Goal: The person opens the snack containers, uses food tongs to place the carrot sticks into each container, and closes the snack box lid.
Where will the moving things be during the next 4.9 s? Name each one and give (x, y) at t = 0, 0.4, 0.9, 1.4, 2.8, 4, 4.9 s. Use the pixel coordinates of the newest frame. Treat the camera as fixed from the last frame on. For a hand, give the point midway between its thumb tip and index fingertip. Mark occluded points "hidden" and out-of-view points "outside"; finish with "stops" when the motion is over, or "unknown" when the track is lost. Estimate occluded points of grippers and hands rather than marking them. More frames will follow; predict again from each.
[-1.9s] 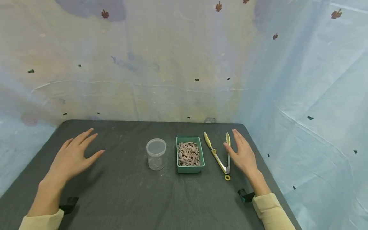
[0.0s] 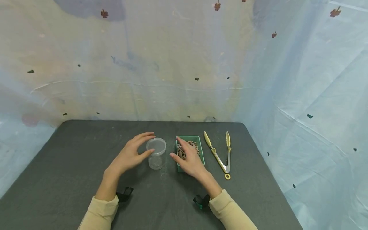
right hand: (171, 146) (163, 149) (159, 150) stops

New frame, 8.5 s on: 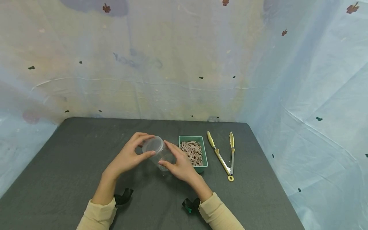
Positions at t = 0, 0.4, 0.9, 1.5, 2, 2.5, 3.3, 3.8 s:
clear plastic jar: (160, 157) (160, 157) (160, 156) (160, 155) (160, 154) (155, 155) (149, 163) (149, 162)
translucent round lid: (153, 146) (153, 145) (153, 146) (148, 141) (135, 137) (124, 140) (125, 156) (126, 161)
left hand: (152, 145) (152, 145) (152, 146) (148, 141) (134, 137) (124, 141) (126, 156) (128, 163)

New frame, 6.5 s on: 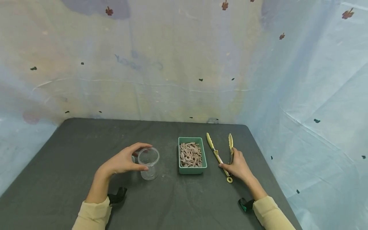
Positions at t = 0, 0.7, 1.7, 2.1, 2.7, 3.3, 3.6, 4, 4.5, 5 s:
yellow and steel food tongs: (224, 156) (229, 154) (235, 148) (231, 148) (221, 151) (214, 151) (213, 151) (211, 150) (212, 151) (214, 152)
right hand: (225, 156) (230, 155) (235, 150) (232, 151) (223, 152) (216, 151) (214, 150) (211, 150) (213, 152) (215, 153)

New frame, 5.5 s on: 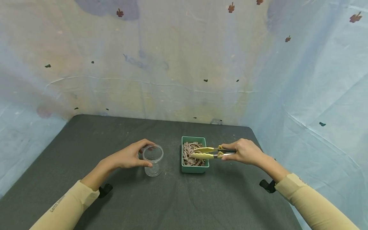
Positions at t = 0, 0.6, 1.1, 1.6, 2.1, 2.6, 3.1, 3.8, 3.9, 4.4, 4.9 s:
yellow and steel food tongs: (217, 152) (218, 152) (220, 149) (221, 147) (222, 144) (212, 139) (194, 139) (178, 142) (175, 143) (169, 144) (170, 145)
small bunch of pinkish-brown snack sticks: hidden hidden (191, 150) (191, 147) (190, 144) (179, 139) (161, 145) (150, 155) (149, 155) (150, 160) (152, 165)
right hand: (220, 154) (221, 153) (224, 151) (225, 149) (226, 147) (216, 142) (199, 142) (181, 144) (180, 143) (171, 145) (174, 145)

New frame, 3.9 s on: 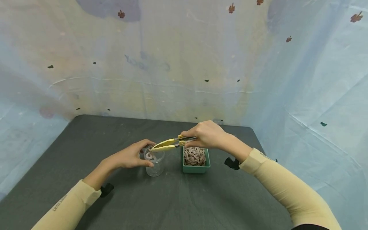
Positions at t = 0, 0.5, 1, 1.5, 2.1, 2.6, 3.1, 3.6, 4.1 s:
yellow and steel food tongs: (175, 142) (170, 144) (171, 145) (184, 139) (211, 142) (215, 150) (211, 153) stops
small bunch of pinkish-brown snack sticks: (150, 155) (151, 160) (153, 165) (154, 170) stops
right hand: (180, 143) (172, 145) (175, 145) (189, 142) (215, 144) (217, 151) (213, 155) stops

